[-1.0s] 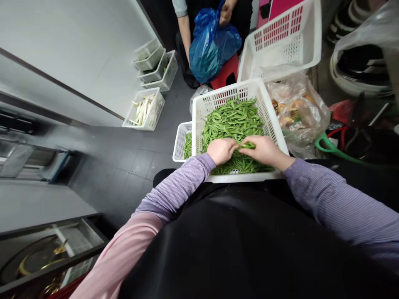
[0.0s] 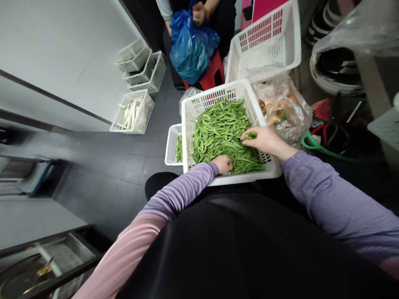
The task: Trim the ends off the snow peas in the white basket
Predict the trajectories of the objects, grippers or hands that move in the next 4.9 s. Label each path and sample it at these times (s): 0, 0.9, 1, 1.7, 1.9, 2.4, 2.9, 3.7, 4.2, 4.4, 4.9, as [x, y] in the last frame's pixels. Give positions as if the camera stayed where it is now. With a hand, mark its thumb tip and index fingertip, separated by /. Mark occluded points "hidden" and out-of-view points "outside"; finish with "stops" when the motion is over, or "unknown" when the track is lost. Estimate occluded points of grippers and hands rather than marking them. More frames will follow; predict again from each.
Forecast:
bunch of green snow peas: [251, 136] [261, 132] [254, 137] [246, 142] [244, 139] [241, 146] [270, 129] [243, 157] [241, 161] [243, 161] [246, 159]
left hand: [231, 167]/[231, 169] [215, 159]/[215, 162] [219, 157]/[218, 159] [229, 149]/[231, 151] [226, 150]/[227, 155] [230, 144]/[231, 148] [216, 148]/[216, 150] [221, 161]/[226, 162] [231, 161]/[230, 166] [222, 158]/[223, 163] [220, 161]/[222, 163]
right hand: [241, 144]/[242, 141] [251, 127]/[252, 125] [242, 134]/[244, 132] [233, 141]/[235, 139] [236, 141]/[234, 137] [230, 150]/[229, 146] [256, 122]/[260, 122] [230, 149]/[236, 150] [228, 153]/[238, 154] [228, 158]/[236, 155] [233, 163]/[236, 161]

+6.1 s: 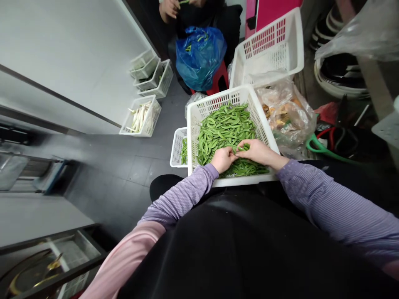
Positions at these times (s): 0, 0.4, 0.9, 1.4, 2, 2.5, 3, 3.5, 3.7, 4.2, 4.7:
bunch of green snow peas: [243, 149] [245, 149] [245, 151] [255, 145] [272, 136] [260, 138] [245, 151] [249, 146] [251, 143] [239, 154] [249, 150]
left hand: [238, 156]/[232, 158] [234, 152]/[235, 157] [231, 155]/[233, 159] [233, 155]/[233, 162] [233, 165]/[232, 164] [237, 156]/[236, 157] [234, 153]/[234, 159] [222, 168]/[222, 170] [219, 163]/[222, 156] [214, 165]/[211, 168] [233, 143]/[233, 152]
right hand: [237, 155]/[239, 151] [238, 150]/[237, 149] [237, 153]/[237, 153] [241, 140]/[244, 139] [262, 122]/[267, 126] [246, 144]/[251, 140] [239, 154]/[238, 152] [237, 151]/[241, 148] [235, 148]/[242, 145] [241, 157]/[231, 147] [238, 142]/[245, 142]

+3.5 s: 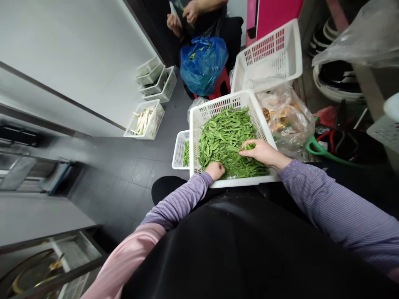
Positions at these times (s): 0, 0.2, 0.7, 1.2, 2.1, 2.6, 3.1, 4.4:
bunch of green snow peas: [249, 148] [251, 144] [240, 155] [249, 151] [248, 155] [253, 160] [254, 163] hidden
left hand: [223, 169]/[224, 171] [220, 164]/[223, 157] [215, 166]/[212, 169] [234, 144]/[234, 153] [235, 142]/[233, 146] [241, 161]/[240, 164] [225, 159]/[227, 148] [245, 163]/[245, 164]
right hand: [237, 152]/[242, 150] [236, 149]/[242, 146] [241, 158]/[233, 148] [239, 143]/[245, 144] [233, 152]/[238, 151] [238, 153]/[242, 153] [239, 162]/[240, 162] unknown

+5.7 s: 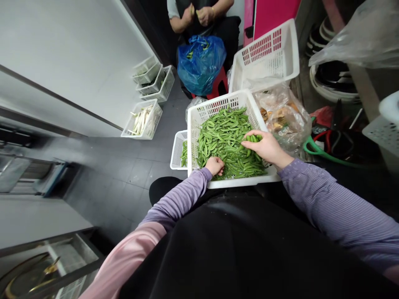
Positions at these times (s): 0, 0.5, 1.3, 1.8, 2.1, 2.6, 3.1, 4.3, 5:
bunch of green snow peas: [252, 140] [241, 152] [275, 131] [255, 140] [246, 148] [246, 148] [250, 145] [272, 134] [244, 147]
left hand: [225, 164]/[226, 163] [228, 159]/[224, 162] [245, 167]/[245, 164] [237, 161]/[238, 158] [238, 154]/[239, 150] [233, 146]/[233, 148] [233, 153]/[236, 149] [243, 153]/[243, 157] [232, 144]/[233, 150]
right hand: [242, 142]/[243, 138] [239, 152]/[235, 149] [267, 117]/[267, 118] [247, 146]/[246, 143] [238, 155]/[237, 150] [239, 150]/[236, 148] [238, 144]/[239, 141] [263, 126]/[263, 126] [238, 148]/[235, 144]

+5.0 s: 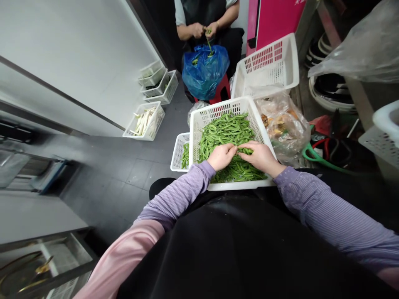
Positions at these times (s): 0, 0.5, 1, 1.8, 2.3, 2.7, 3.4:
bunch of green snow peas: [245, 151] [245, 153] [253, 152] [265, 145] [228, 155] [170, 155] hidden
left hand: [234, 149]/[235, 154] [233, 153]/[233, 158] [232, 160]/[235, 158] [237, 149]/[237, 153] [225, 179]/[226, 182] [221, 182]/[225, 184] [238, 170]/[240, 172]
right hand: [240, 153]/[237, 149] [239, 154]/[235, 151] [242, 147]/[239, 143] [247, 139]/[247, 139] [222, 149]/[219, 148] [168, 134]/[168, 135] [250, 155]/[250, 154]

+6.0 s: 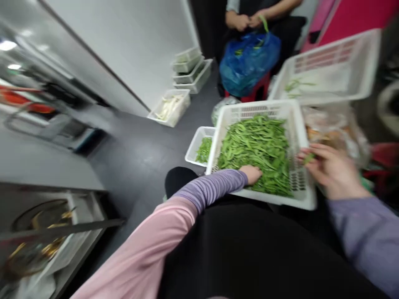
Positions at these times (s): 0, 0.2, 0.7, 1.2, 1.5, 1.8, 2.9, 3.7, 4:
a few green snow peas: hidden [305, 166] [265, 167] [272, 173] [274, 183] [272, 180] [292, 165] [268, 174] [281, 169]
left hand: [256, 179]/[258, 178] [259, 177]/[260, 177] [265, 161]/[261, 164] [268, 178]/[265, 180] [246, 160]/[246, 162] [257, 172]/[261, 164] [255, 177]/[254, 176] [259, 173]/[260, 176] [238, 179]/[241, 177]

